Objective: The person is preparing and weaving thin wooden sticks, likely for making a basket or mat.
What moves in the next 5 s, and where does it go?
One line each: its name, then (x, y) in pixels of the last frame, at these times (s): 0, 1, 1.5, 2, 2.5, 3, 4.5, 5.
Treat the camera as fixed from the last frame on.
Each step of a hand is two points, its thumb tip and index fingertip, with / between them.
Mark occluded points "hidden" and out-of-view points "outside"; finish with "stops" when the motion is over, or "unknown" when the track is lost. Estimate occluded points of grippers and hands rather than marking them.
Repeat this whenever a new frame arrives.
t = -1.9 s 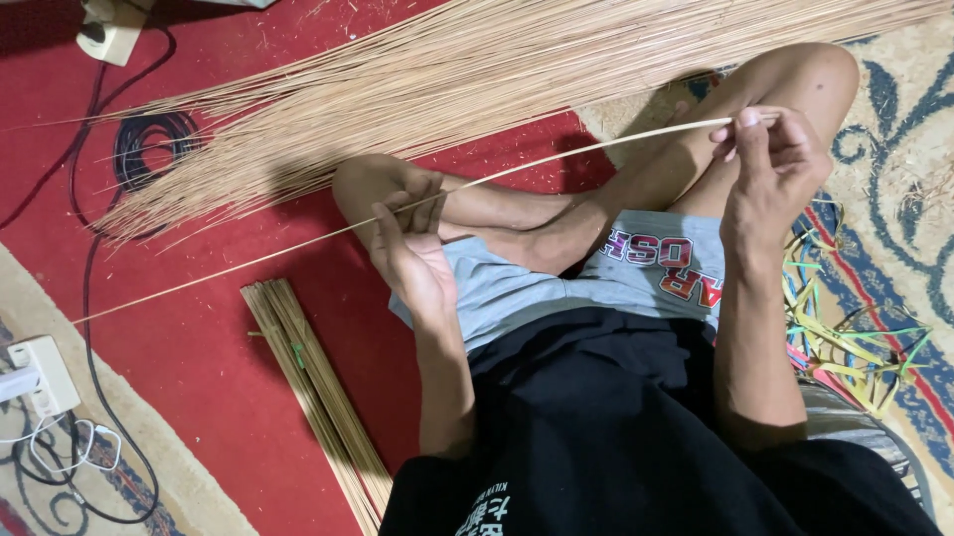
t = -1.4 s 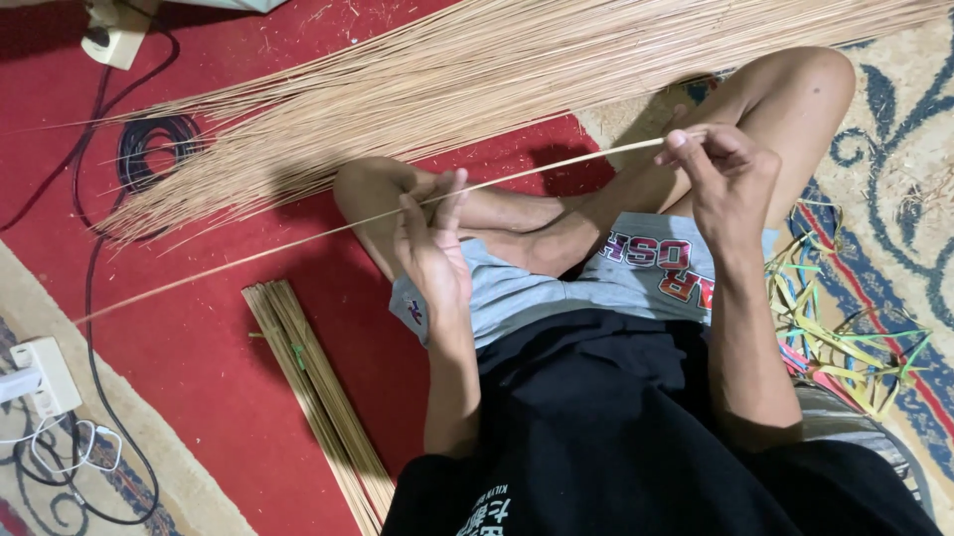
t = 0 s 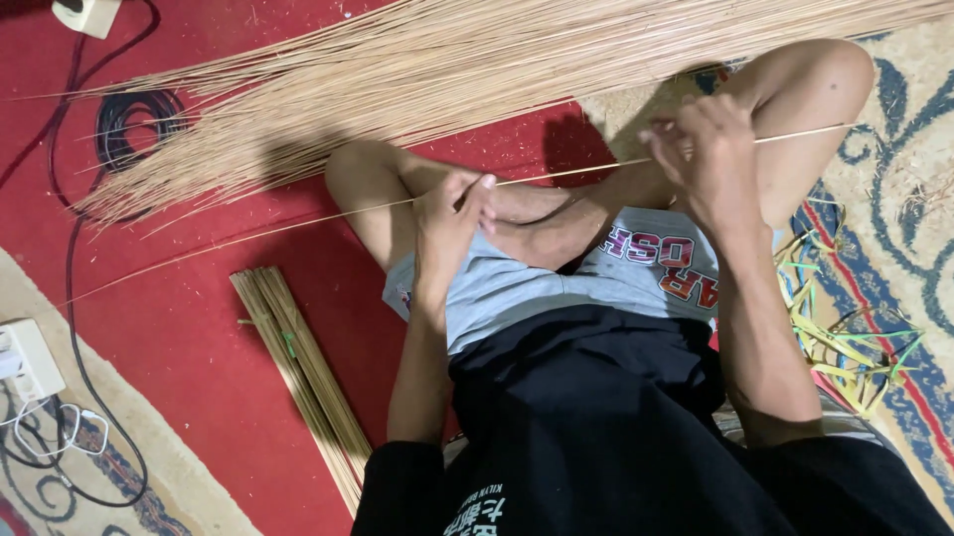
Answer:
long thin wooden stick: (455, 192) (434, 193) stops
long thin wooden stick: hidden outside outside (663, 104) (684, 142) (666, 170) (695, 194) (689, 185)
left hand: (491, 176)/(491, 193) (452, 67)/(463, 70) (403, 83)/(436, 86) (428, 124)/(475, 132) (398, 148)/(447, 140) (481, 166)/(523, 162) (510, 202)/(529, 205) (479, 203)/(485, 198)
right hand: (645, 131)/(654, 124) (586, 6)/(586, 9) (616, 17)/outside (627, 89)/(645, 70) (661, 121)/(674, 109) (598, 154)/(592, 157) (597, 195)/(585, 199) (620, 183)/(608, 188)

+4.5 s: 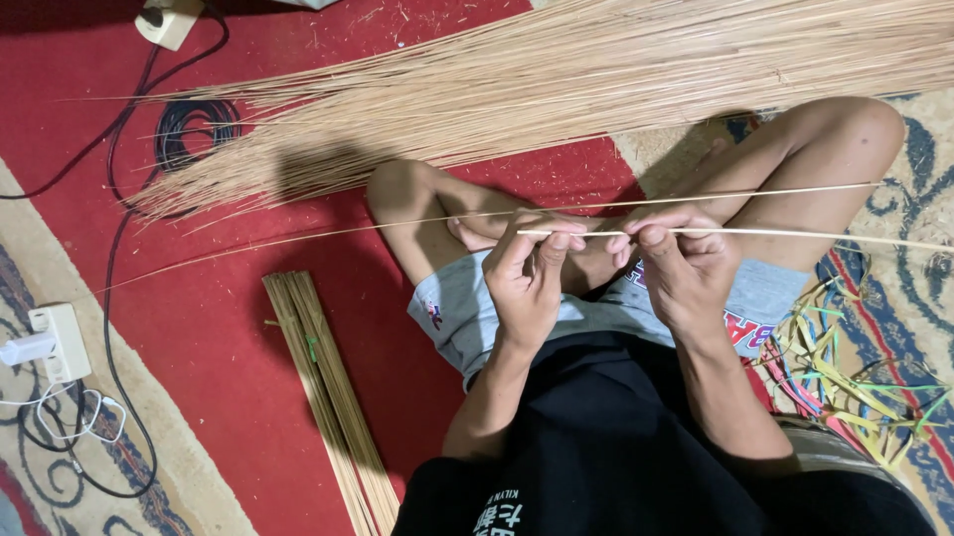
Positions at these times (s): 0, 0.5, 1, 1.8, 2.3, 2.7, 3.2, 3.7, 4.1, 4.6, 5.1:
long thin wooden stick: (738, 231) (732, 223) (730, 230) (729, 225) (725, 227) (727, 225) (727, 227) (724, 239) (725, 227) (720, 224) (732, 246)
left hand: (563, 226)/(578, 230) (532, 224)/(537, 221) (530, 220)/(528, 232) (524, 228)/(532, 227) (489, 212)/(523, 238) (526, 230)/(530, 238) (487, 216)/(526, 216) (487, 215)/(507, 254) (527, 232)/(531, 240) (556, 235)/(547, 229) (521, 216)/(532, 241)
right hand: (640, 226)/(626, 229) (662, 216)/(648, 220) (622, 232)/(617, 232) (615, 226)/(605, 230) (614, 234)/(607, 239) (622, 224)/(612, 227) (632, 227)/(618, 228) (608, 239)/(601, 243) (621, 226)/(611, 232) (623, 226)/(612, 231) (598, 245)/(588, 246)

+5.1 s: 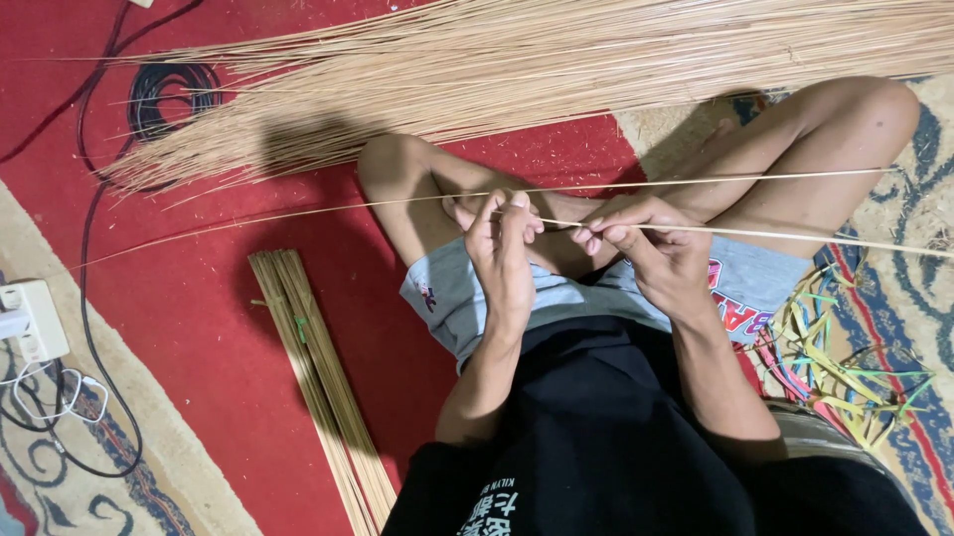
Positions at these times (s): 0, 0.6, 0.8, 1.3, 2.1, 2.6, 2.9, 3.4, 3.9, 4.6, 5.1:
long thin wooden stick: (741, 232) (732, 212) (727, 210) (733, 195) (718, 231) (722, 213) (725, 211) (730, 209) stops
left hand: (521, 197)/(532, 224) (547, 219)/(552, 222) (544, 221)/(555, 226) (562, 238)/(569, 238) (562, 228)/(523, 204) (545, 233)/(528, 216) (538, 224)/(538, 227) (532, 233)/(531, 239) (555, 235)/(554, 211) (536, 231)/(537, 219) (539, 225)/(540, 231)
right hand: (602, 229)/(590, 229) (576, 236)/(583, 206) (566, 234)/(570, 226) (582, 217)/(580, 245) (609, 216)/(596, 230) (624, 205)/(607, 222) (620, 202)/(606, 220) (607, 216)/(605, 239) (615, 210)/(606, 231) stops

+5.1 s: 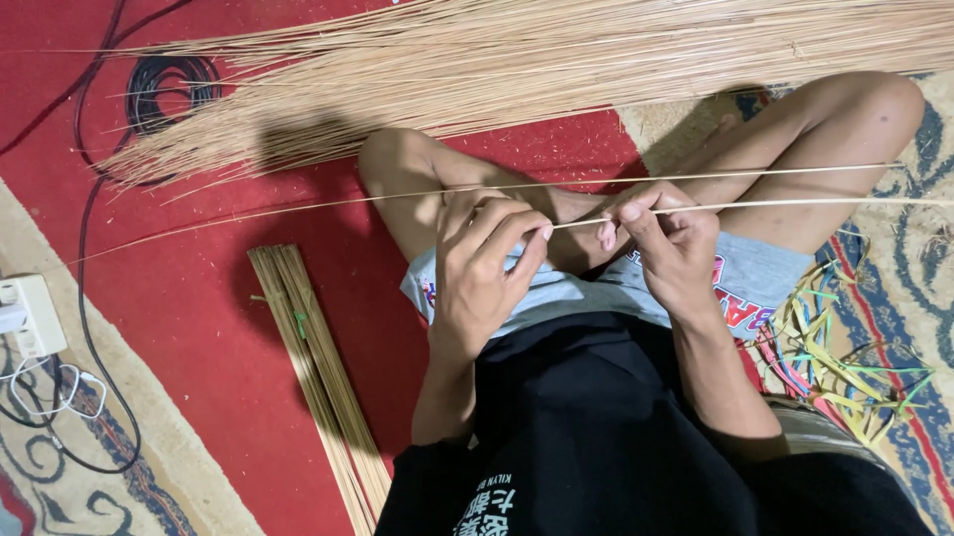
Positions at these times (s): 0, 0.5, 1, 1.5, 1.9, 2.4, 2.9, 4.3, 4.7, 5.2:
long thin wooden stick: (741, 204) (732, 197) (727, 210) (742, 202) (739, 199) (742, 194) (721, 210) (727, 215) (731, 219) (725, 206)
left hand: (545, 219)/(546, 225) (473, 194)/(489, 215) (510, 196)/(515, 209) (549, 215)/(552, 222) (538, 212)/(541, 217) (531, 202)/(534, 207) (445, 193)/(480, 188) (511, 209)/(517, 225) (503, 211)/(525, 234) (513, 233)/(514, 236)
right hand: (615, 205)/(610, 224) (615, 203)/(606, 222) (598, 215)/(596, 237) (591, 222)/(584, 208) (595, 219)/(592, 228) (582, 252)/(598, 165) (626, 209)/(615, 210) (603, 219)/(598, 221) (597, 226)/(586, 229) (610, 217)/(603, 219)

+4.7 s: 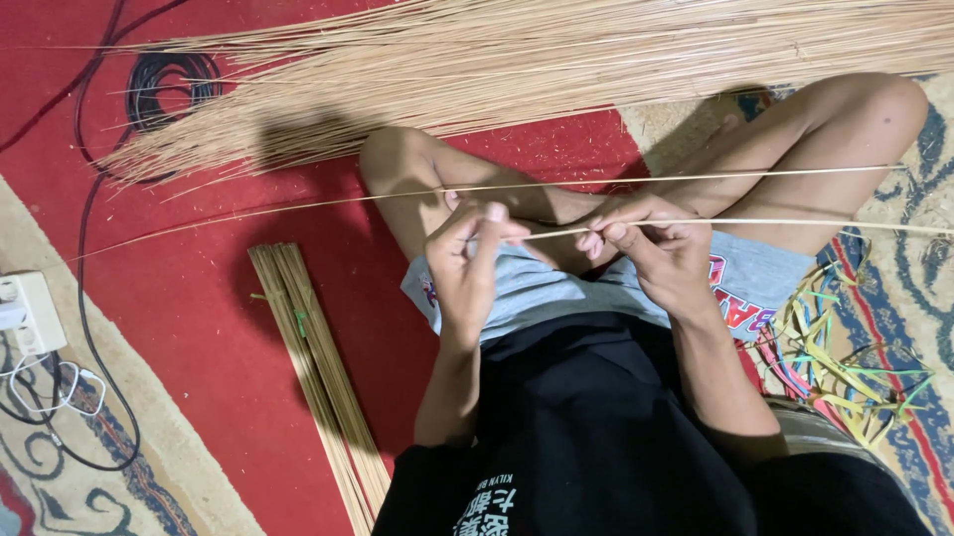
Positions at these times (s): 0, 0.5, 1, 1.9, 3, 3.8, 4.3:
long thin wooden stick: (733, 220) (727, 207) (739, 192) (714, 218) (735, 231) (731, 231) (705, 202)
left hand: (504, 211)/(526, 234) (515, 233)/(515, 235) (542, 279)/(538, 295) (501, 231)/(515, 230) (460, 193)/(481, 211) (430, 207)/(467, 222) (520, 235)/(545, 228)
right hand: (598, 226)/(587, 229) (611, 217)/(604, 220) (633, 227)/(622, 234) (607, 226)/(597, 221) (588, 243)/(581, 246) (583, 243)/(576, 245) (588, 220)/(577, 216)

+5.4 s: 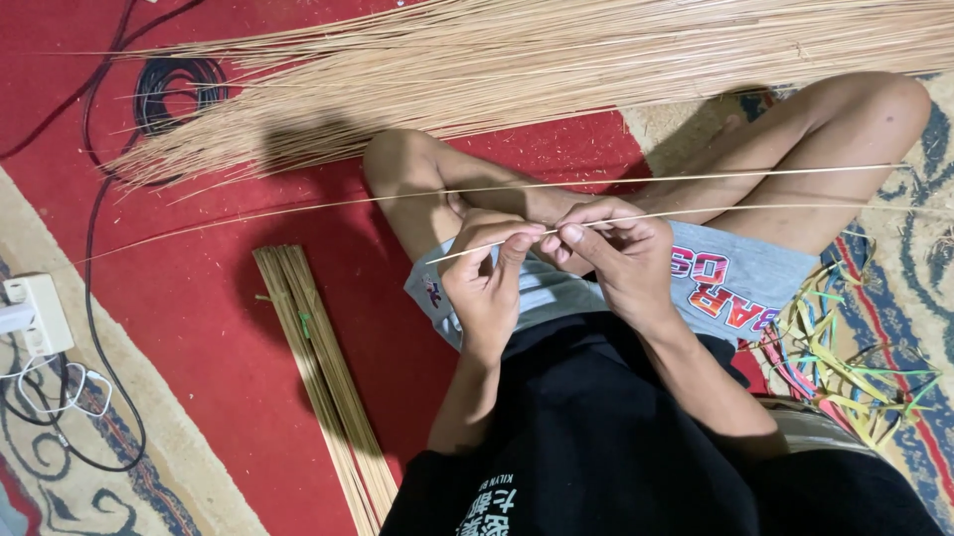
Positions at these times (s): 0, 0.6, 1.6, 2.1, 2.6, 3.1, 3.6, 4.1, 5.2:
left hand: (527, 226)/(539, 226) (486, 224)/(534, 225) (468, 240)/(477, 242) (479, 271)/(467, 226) (500, 254)/(502, 254) (481, 272)/(486, 235) (466, 247)/(490, 247) (492, 255)/(499, 254) (534, 248)/(535, 239)
right hand: (559, 226)/(556, 222) (590, 212)/(572, 214) (594, 215)/(579, 223) (610, 208)/(594, 218) (601, 215)/(584, 226) (610, 202)/(592, 213) (593, 217)/(576, 227) (604, 208)/(587, 221) (604, 212)/(586, 223)

